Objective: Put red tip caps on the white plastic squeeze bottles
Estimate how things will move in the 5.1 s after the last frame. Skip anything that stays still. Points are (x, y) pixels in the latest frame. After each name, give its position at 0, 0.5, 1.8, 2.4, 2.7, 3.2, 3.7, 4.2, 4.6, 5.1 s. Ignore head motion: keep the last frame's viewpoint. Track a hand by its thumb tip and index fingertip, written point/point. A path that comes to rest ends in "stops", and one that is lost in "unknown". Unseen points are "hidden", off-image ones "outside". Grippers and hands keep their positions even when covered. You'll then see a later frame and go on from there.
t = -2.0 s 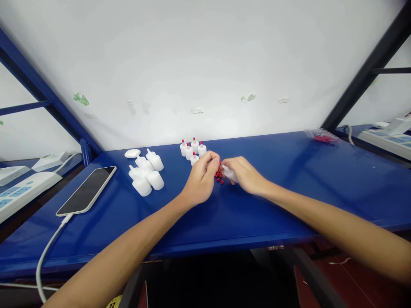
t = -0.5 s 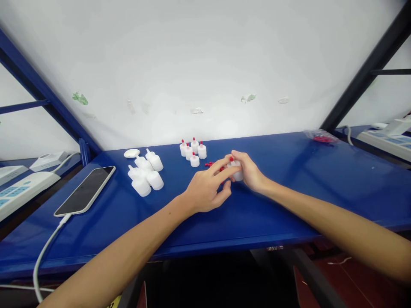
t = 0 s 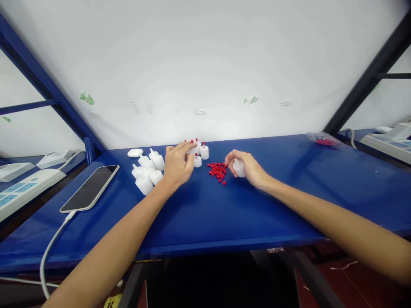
white squeeze bottle top: (239, 167) (238, 161) (233, 162) (228, 171) (230, 173) (236, 168) (190, 158) (188, 162) stops
white squeeze bottle top: hidden hidden hidden hidden hidden hidden (229, 161) (235, 159) (236, 159) (231, 172)
red tip cap: hidden hidden (211, 159) (223, 164) (226, 162) (231, 159) hidden hidden hidden hidden
red tip cap: hidden hidden hidden hidden hidden (192, 174) (192, 174) (192, 174) (203, 171) (222, 165)
left hand: (190, 154)/(199, 146) (194, 160)/(201, 154) (211, 161)/(211, 159) (227, 168)/(225, 165) (229, 168)/(228, 165) (234, 185)/(241, 164) (196, 155)/(200, 158) (190, 164)/(191, 162) (192, 174)/(194, 179) (223, 164)/(221, 162)
right hand: (231, 150)/(226, 165) (233, 155)/(228, 152) (224, 160)/(223, 161) (223, 171)/(216, 171) (225, 159)/(225, 174) (234, 149)/(231, 156) (223, 160)/(228, 165) (233, 165)/(229, 157) (230, 163)/(227, 165) (226, 176)/(230, 180)

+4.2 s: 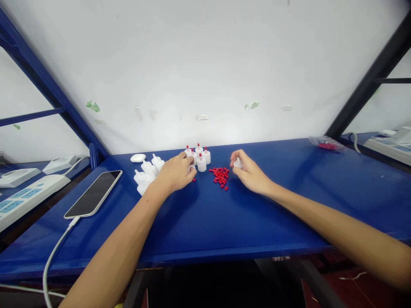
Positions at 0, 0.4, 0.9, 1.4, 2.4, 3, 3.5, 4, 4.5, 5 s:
white squeeze bottle top: (238, 164) (239, 165) (234, 178) (232, 180) (244, 172) (194, 159) (191, 163) hidden hidden hidden
red tip cap: (194, 180) (205, 177) (225, 171) (227, 176) (239, 166) hidden hidden hidden hidden hidden
left hand: (193, 169)/(193, 167) (194, 179)/(197, 184) (226, 170)/(224, 168) (227, 178)/(229, 174) (235, 194)/(243, 180) (198, 158)/(201, 155) (193, 166)/(193, 164) (158, 126)/(157, 147) (96, 119)/(106, 141) unknown
right hand: (236, 171)/(231, 163) (233, 168)/(229, 170) (229, 181)/(233, 186) (228, 182)/(224, 184) (237, 159)/(232, 168) (232, 162)/(227, 168) (229, 166)/(227, 171) (202, 164)/(195, 170) (144, 170)/(143, 181) (144, 173)/(144, 185)

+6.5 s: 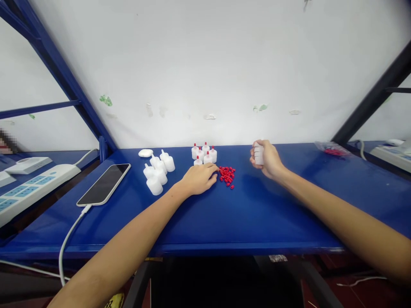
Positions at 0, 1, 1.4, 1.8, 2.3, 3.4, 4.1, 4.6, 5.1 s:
white squeeze bottle top: (259, 154) (248, 161) (236, 170) (235, 170) (236, 173) (205, 158) (200, 160) hidden hidden
white squeeze bottle top: hidden hidden hidden hidden hidden (241, 168) (245, 157) (251, 162) (242, 164)
red tip cap: hidden hidden (221, 160) (225, 167) (228, 169) hidden hidden hidden hidden
left hand: (215, 175)/(219, 172) (213, 172)/(219, 171) (223, 161)/(223, 157) (233, 171)/(229, 168) (232, 171)/(226, 168) (210, 156)/(215, 148) (196, 157)/(204, 154) (218, 172)/(220, 172) (215, 170)/(218, 169)
right hand: (256, 141)/(255, 146) (238, 159)/(242, 165) (229, 173)/(233, 175) (226, 172)/(226, 169) (228, 173)/(230, 179) (236, 156)/(239, 172) (238, 160)/(237, 158) (244, 166)/(243, 168) (234, 167)/(234, 163)

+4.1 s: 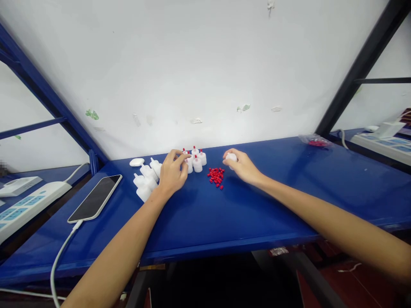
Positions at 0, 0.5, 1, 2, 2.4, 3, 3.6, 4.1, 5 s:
white squeeze bottle top: (231, 158) (236, 163) (229, 165) (226, 172) (233, 173) (213, 164) (197, 172) hidden hidden
white squeeze bottle top: hidden hidden hidden hidden hidden (226, 172) (230, 159) (233, 158) (228, 162)
red tip cap: hidden hidden (206, 171) (219, 168) (214, 164) (206, 157) hidden hidden hidden
left hand: (185, 163)/(192, 158) (209, 175)/(211, 174) (205, 174)/(208, 172) (218, 171)/(219, 170) (228, 189)/(235, 170) (209, 168)/(216, 162) (197, 172)/(199, 172) (209, 175)/(214, 168) (207, 178)/(214, 170)
right hand: (225, 161)/(225, 159) (230, 167)/(230, 169) (221, 169)/(221, 164) (218, 177)/(222, 179) (223, 156)/(228, 173) (217, 170)/(220, 174) (221, 163)/(221, 160) (224, 160)/(227, 159) (223, 159)/(224, 161)

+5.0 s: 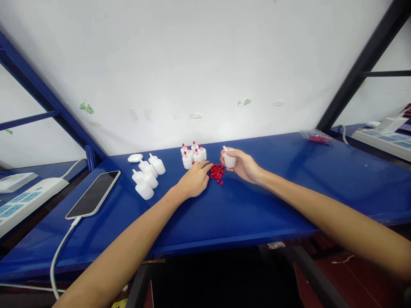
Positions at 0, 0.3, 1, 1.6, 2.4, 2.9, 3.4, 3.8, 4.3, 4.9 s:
white squeeze bottle top: (229, 158) (225, 158) (218, 164) (225, 168) (196, 163) (195, 164) (194, 164) hidden hidden hidden
white squeeze bottle top: hidden hidden hidden hidden (232, 159) (230, 160) (229, 155) (229, 154) (228, 154) (222, 170)
red tip cap: hidden hidden (209, 158) (219, 160) (196, 155) (194, 157) hidden hidden hidden hidden
left hand: (207, 174)/(214, 166) (206, 173)/(214, 166) (210, 162)/(212, 159) (217, 177)/(231, 164) (194, 167)/(202, 160) (195, 166)/(198, 164) (194, 165)/(198, 163) (204, 171)/(209, 168) (213, 177)/(211, 177) (219, 170)/(216, 168)
right hand: (224, 155)/(225, 157) (221, 154)/(218, 152) (215, 168)/(209, 165) (221, 160)/(222, 169) (228, 149)/(227, 161) (227, 152)/(225, 160) (229, 160)/(224, 154) (227, 159)/(223, 153) (224, 160)/(221, 154) (221, 177)/(219, 175)

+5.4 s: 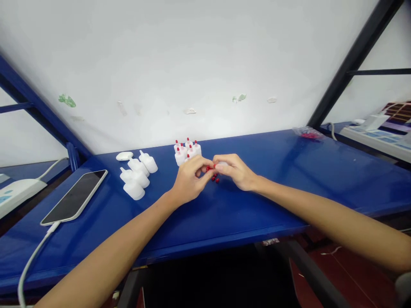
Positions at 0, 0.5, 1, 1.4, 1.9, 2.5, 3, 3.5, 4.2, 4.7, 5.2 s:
white squeeze bottle top: (222, 167) (226, 164) (185, 158) (180, 156) hidden hidden hidden hidden hidden hidden hidden
white squeeze bottle top: hidden hidden (225, 159) (222, 155) (164, 175) (130, 180) (132, 186) (128, 211) (243, 139) (227, 149) (220, 161)
stack of white squeeze bottle tops: (134, 189) (134, 189) (134, 189) (134, 189) (134, 189) (135, 192) (138, 197) (137, 212) (247, 143) (232, 152) (225, 164)
red tip cap: (213, 167) (221, 155) hidden hidden hidden hidden hidden hidden hidden hidden hidden
left hand: (217, 170)/(215, 168) (224, 184)/(231, 160) (190, 160)/(192, 151) (183, 155)/(187, 150) (31, 122)/(57, 122) (57, 124)/(69, 125) (70, 121)/(87, 130) (107, 130)/(116, 133) (200, 170)/(206, 165) (201, 170)/(203, 172) (206, 159)/(207, 156)
right hand: (215, 168)/(218, 173) (221, 148)/(220, 164) (220, 149)/(215, 156) (218, 157)/(214, 153) (157, 184)/(152, 177) (121, 193)/(121, 184) (115, 201)/(117, 193) (123, 227)/(119, 222) (237, 144)/(237, 141) (222, 151)/(220, 148) (214, 163)/(210, 158)

